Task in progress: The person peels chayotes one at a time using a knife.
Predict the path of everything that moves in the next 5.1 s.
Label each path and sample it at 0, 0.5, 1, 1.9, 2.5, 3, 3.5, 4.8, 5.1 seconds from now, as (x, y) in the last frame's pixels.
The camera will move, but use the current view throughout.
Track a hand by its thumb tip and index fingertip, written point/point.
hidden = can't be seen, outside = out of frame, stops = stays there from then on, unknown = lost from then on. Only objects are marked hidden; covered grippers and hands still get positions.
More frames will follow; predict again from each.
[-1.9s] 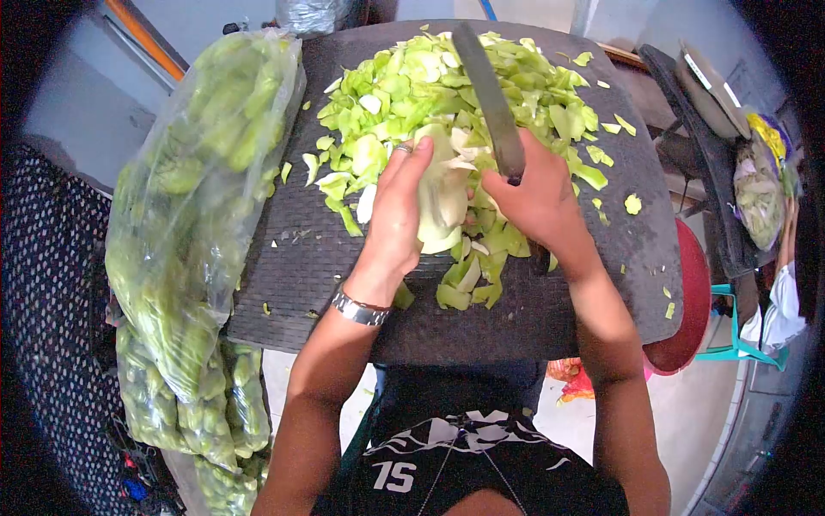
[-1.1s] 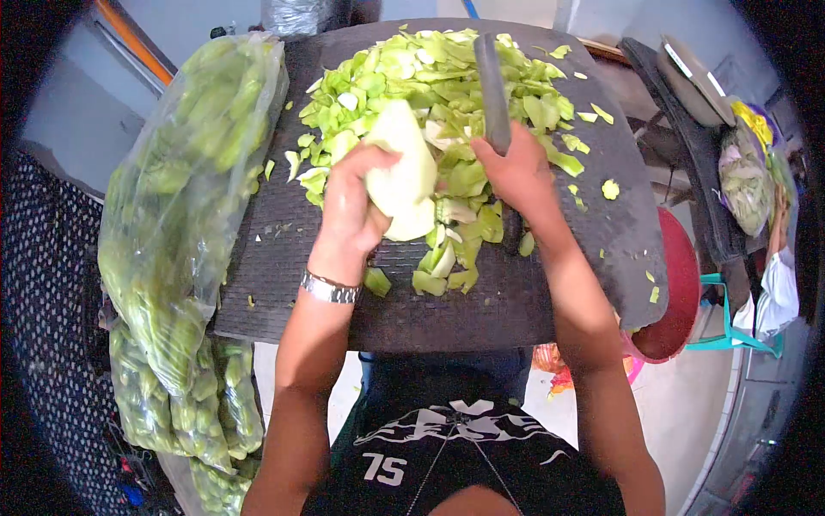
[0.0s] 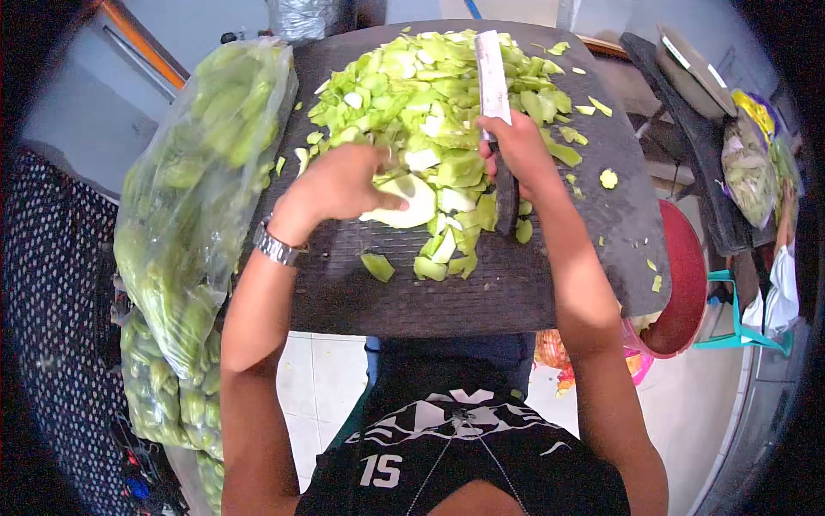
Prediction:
large kitchen knife with black handle: (498, 123) (467, 136) (457, 139) (423, 198) (419, 200) (417, 195) (424, 172) (422, 193) (421, 195)
peeled chayote half: (402, 203) (432, 201) (402, 164) (330, 131) (316, 127) (324, 132) (358, 137) (328, 137) (328, 138)
left hand: (399, 207)/(389, 173) (440, 227)/(435, 189) (404, 175)/(405, 150) (292, 106)/(330, 92) (277, 104)/(312, 90) (288, 107)/(326, 97) (311, 106)/(357, 98) (287, 118)/(322, 103) (284, 121)/(320, 104)
right hand: (481, 119)/(482, 126) (445, 151)/(456, 156) (435, 158)/(453, 176) (421, 185)/(409, 149) (419, 191)/(405, 158) (420, 188)/(404, 153) (429, 173)/(416, 139) (421, 190)/(407, 156) (419, 188)/(404, 159)

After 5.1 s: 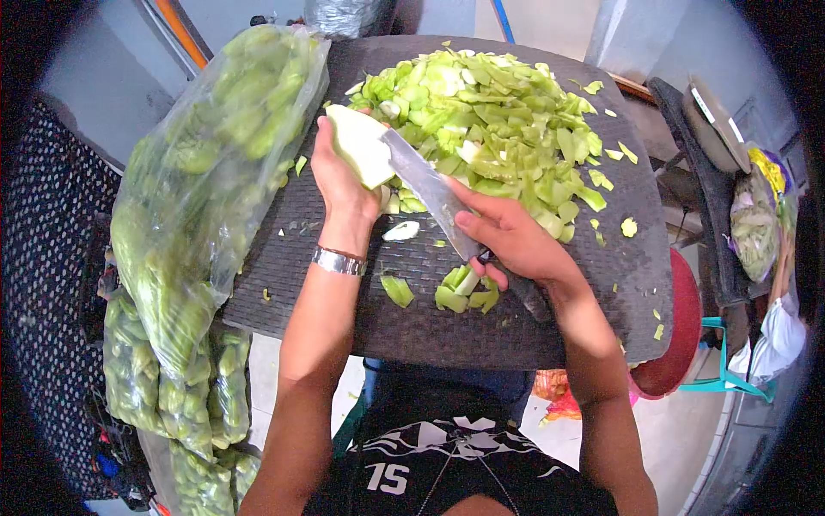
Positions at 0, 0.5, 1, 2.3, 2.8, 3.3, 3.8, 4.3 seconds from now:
large kitchen knife with black handle: (459, 226) (468, 195) (449, 232) (464, 244) (501, 232) (503, 244) (556, 243) (576, 264)
peeled chayote half: (361, 146) (375, 155) (367, 150) (402, 163) (408, 173) (429, 181) (456, 188) (456, 207)
left hand: (319, 121)/(360, 109) (332, 131)/(374, 119) (322, 124)/(369, 114) (351, 133)/(399, 130) (363, 131)/(409, 136) (393, 137)/(443, 146) (461, 189)/(477, 161) (453, 172)/(470, 179)
right hand: (460, 220)/(444, 185) (470, 213)/(465, 164) (467, 263)/(466, 220) (472, 279)/(484, 238) (507, 266)/(521, 230) (513, 277)/(528, 240) (562, 274)/(568, 254) (583, 287)/(574, 280)

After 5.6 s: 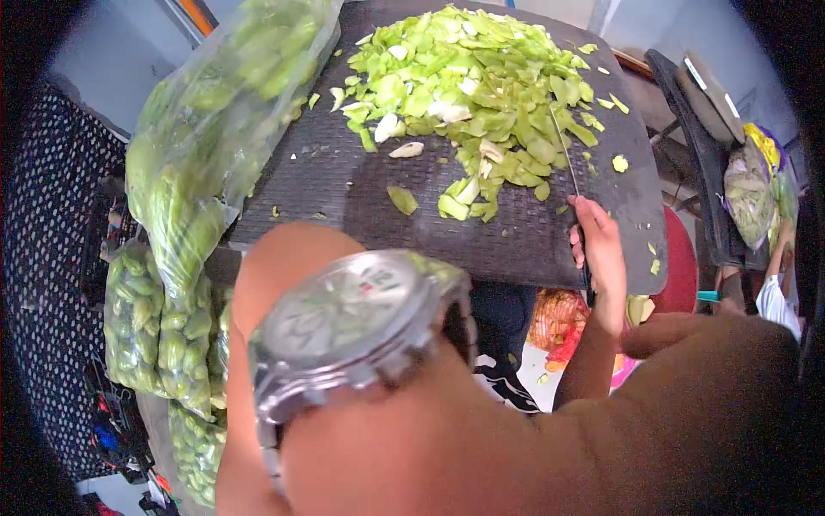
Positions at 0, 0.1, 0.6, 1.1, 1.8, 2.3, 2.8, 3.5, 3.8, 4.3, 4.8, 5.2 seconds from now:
large kitchen knife with black handle: (574, 187) (575, 188) (580, 188) (579, 190) (582, 162) (556, 103) (524, 78) (371, 2) (364, 25) (350, 32) (340, 31) (331, 28)
whole green chayote: hidden hidden hidden hidden (304, 57) (515, 83) (419, 145) (373, 78) (371, 95) (363, 97) (355, 95) (352, 94)
pile of green chayote peels: (467, 93) (467, 93) (467, 93) (467, 93) (467, 93) (467, 93) (467, 93) (467, 93) (470, 72) (479, 59) (453, 47) (462, 54)
left hand: (533, 385)/(536, 357) (522, 385)/(528, 358) (256, 115)/(253, 119) (299, 79)/(281, 56) (325, 80)/(297, 84) (530, 100)/(497, 52) (410, 120)/(449, 119) (383, 69)/(397, 57) (377, 88)/(392, 79) (372, 86)/(382, 77) (360, 83)/(372, 72) (355, 81)/(366, 69)
right hand: (576, 201)/(565, 202) (580, 201)/(569, 203) (583, 203)/(570, 202) (582, 201)/(569, 203) (561, 173)/(549, 177) (561, 78)/(533, 93) (524, 50)/(488, 68) (487, 235)/(561, 176) (432, 151)/(501, 103) (424, 60)/(465, 21) (503, 178)/(551, 124) (527, 78)/(559, 47)

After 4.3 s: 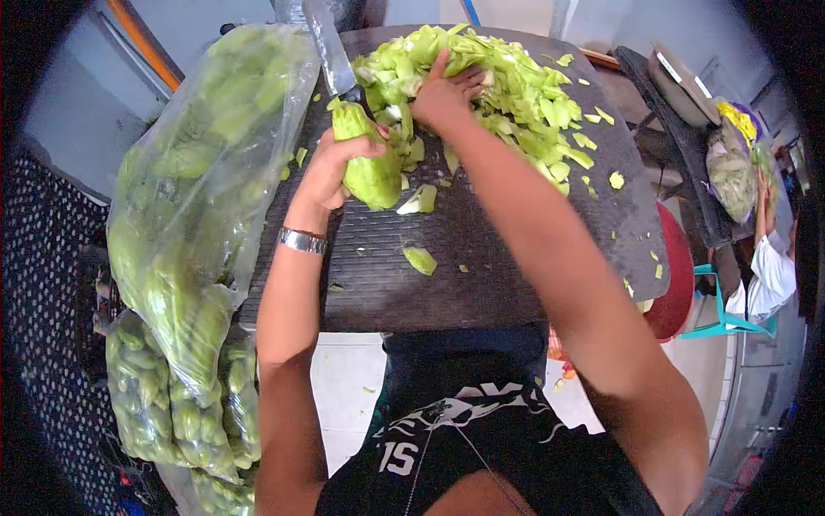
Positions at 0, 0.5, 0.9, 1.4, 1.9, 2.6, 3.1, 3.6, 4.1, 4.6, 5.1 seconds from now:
large kitchen knife with black handle: (343, 83) (330, 81) (321, 79) (318, 84) (308, 85) (525, 113) (527, 104) (481, 158) (479, 161) (502, 141) (522, 124)
whole green chayote: (367, 157) (356, 155) (354, 155) (354, 155) (346, 153) (491, 202) (481, 165) (479, 148) (477, 151) (462, 171) (472, 155)
pile of green chayote peels: (470, 93) (457, 92) (448, 87) (456, 89) stops
left hand: (377, 146)/(383, 131) (362, 142)/(371, 126) (357, 141)/(364, 124) (358, 139)/(366, 131) (351, 136)/(360, 127) (514, 192)/(515, 173) (500, 188)/(485, 147) (501, 182)/(495, 152) (489, 187)/(482, 154) (450, 129)/(466, 133) (449, 121)/(457, 127)
right hand: (411, 99)/(450, 52) (514, 220)/(556, 160) (514, 104)/(544, 67) (503, 175)/(507, 157) (465, 224)/(441, 189) (505, 118)/(496, 122) (536, 123)/(546, 95) (501, 180)/(500, 115) (504, 180)/(499, 125) (509, 135)/(513, 140) (501, 141)/(499, 156)

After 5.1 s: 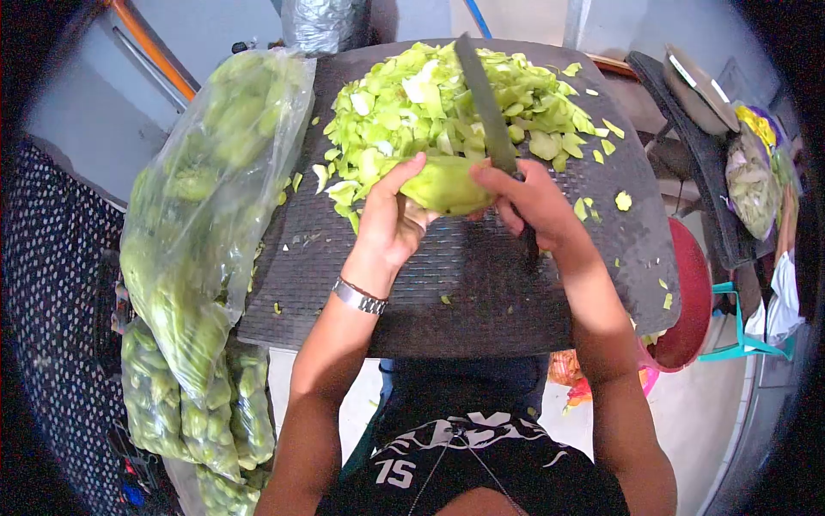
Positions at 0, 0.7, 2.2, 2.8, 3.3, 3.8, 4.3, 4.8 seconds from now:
large kitchen knife with black handle: (500, 148) (442, 188) (470, 148) (491, 123) (438, 202) (436, 187) (432, 177) (493, 160)
whole green chayote: (446, 184) (442, 168) (482, 224) (431, 169) (428, 179) (433, 202) (432, 206) (417, 173)
left hand: (419, 151)/(434, 154) (460, 217)/(436, 162) (470, 269)/(475, 205) (422, 161)/(450, 152) (390, 142)/(453, 157) (402, 151)/(460, 183) (406, 152)/(457, 194) (393, 145)/(426, 146)
right hand: (474, 169)/(478, 183) (459, 214)/(477, 128) (492, 162)/(476, 173) (494, 151)/(516, 129) (444, 229)/(465, 134) (462, 219)/(472, 141) (475, 205)/(466, 163) (494, 156)/(486, 187)

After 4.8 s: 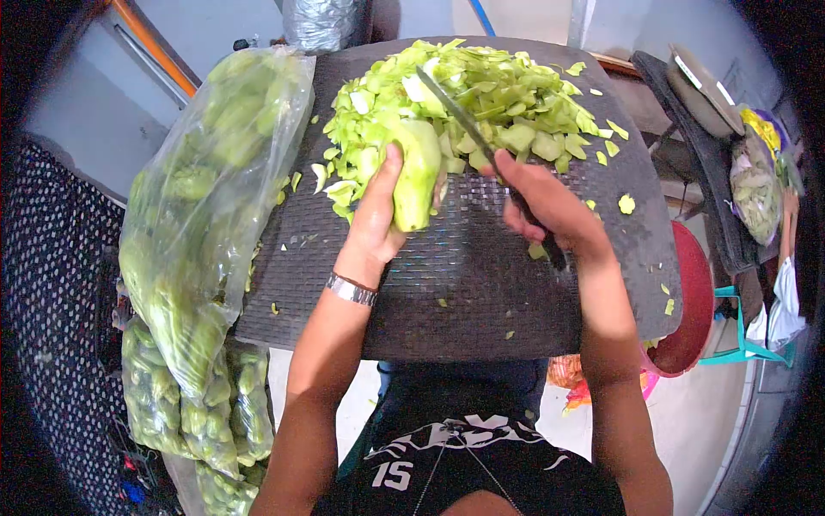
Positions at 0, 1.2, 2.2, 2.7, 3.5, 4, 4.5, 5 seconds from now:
large kitchen knife with black handle: (492, 161) (437, 202) (533, 134) (421, 220) (422, 202) (515, 126) (446, 173) (444, 171)
whole green chayote: (415, 174) (433, 176) (413, 182) (416, 183) (421, 172) (428, 184) (430, 197) (417, 192)
left hand: (390, 146)/(425, 147) (405, 160)/(437, 157) (392, 149)/(430, 156) (393, 160)/(426, 155) (391, 151)/(425, 148) (404, 152)/(449, 163) (404, 163)/(437, 166) (387, 156)/(423, 157)
right hand: (494, 157)/(485, 189) (451, 222)/(472, 192) (549, 149)/(565, 166) (428, 245)/(455, 205) (435, 220)/(460, 193) (524, 141)/(537, 151) (461, 195)/(487, 176) (459, 194)/(484, 184)

